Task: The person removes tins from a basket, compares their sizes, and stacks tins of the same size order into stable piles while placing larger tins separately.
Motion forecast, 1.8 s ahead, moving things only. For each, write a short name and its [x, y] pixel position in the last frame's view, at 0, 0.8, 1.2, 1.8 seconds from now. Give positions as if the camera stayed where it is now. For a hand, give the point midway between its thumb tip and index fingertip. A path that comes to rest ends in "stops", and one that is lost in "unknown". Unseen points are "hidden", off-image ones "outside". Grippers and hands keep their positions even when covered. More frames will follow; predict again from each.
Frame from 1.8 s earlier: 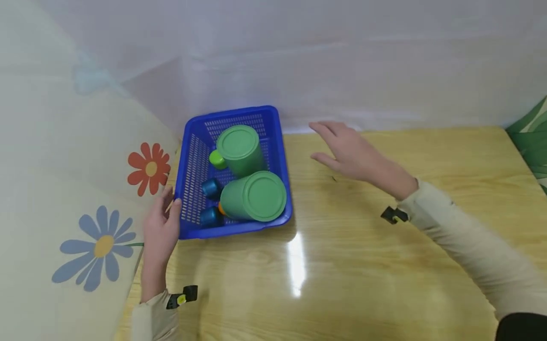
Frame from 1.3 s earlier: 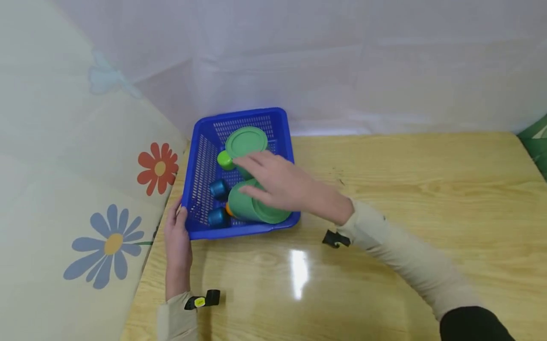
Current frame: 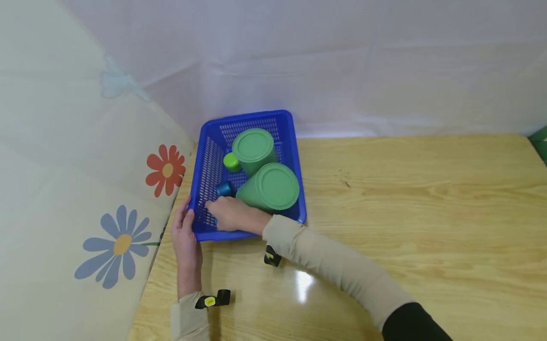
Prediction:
small blue tin: hidden [219, 219] [225, 193] [298, 136]
right hand: [205, 216] [206, 213] [208, 189] [282, 132]

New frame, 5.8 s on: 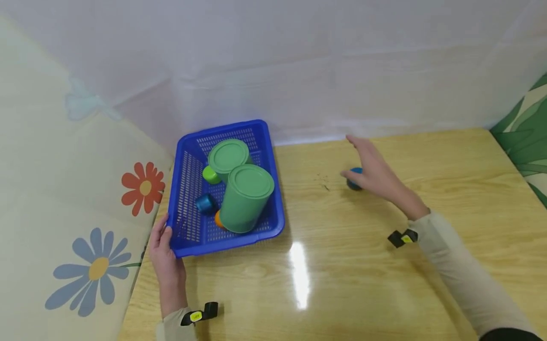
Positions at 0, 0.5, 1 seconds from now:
right hand: [335, 154] [276, 139] [232, 148]

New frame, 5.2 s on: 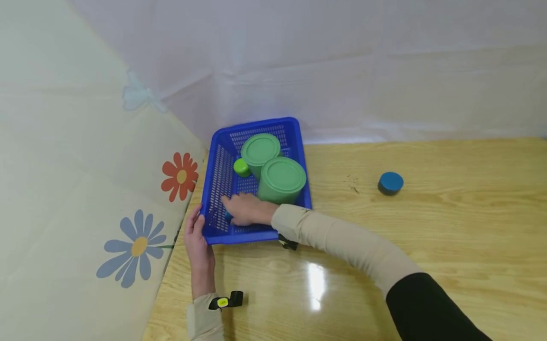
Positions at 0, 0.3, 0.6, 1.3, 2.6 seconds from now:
small blue tin: [231, 216] [232, 218] [231, 218] [225, 215] [297, 122]
right hand: [217, 210] [218, 213] [218, 214] [210, 211] [286, 107]

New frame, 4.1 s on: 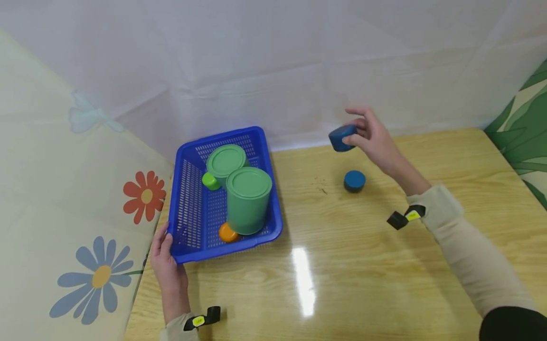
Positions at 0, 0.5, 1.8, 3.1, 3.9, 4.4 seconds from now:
small blue tin: [344, 138] [346, 154] [358, 174] stops
right hand: [336, 123] [339, 145] [349, 169] [345, 177] [348, 173] [353, 153]

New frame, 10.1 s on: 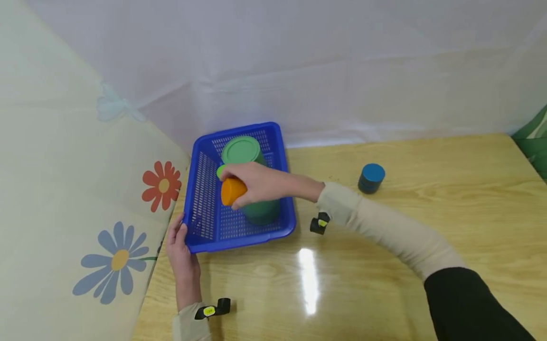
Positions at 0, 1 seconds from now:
small orange tin: [233, 192] [290, 144]
right hand: [217, 196] [274, 140]

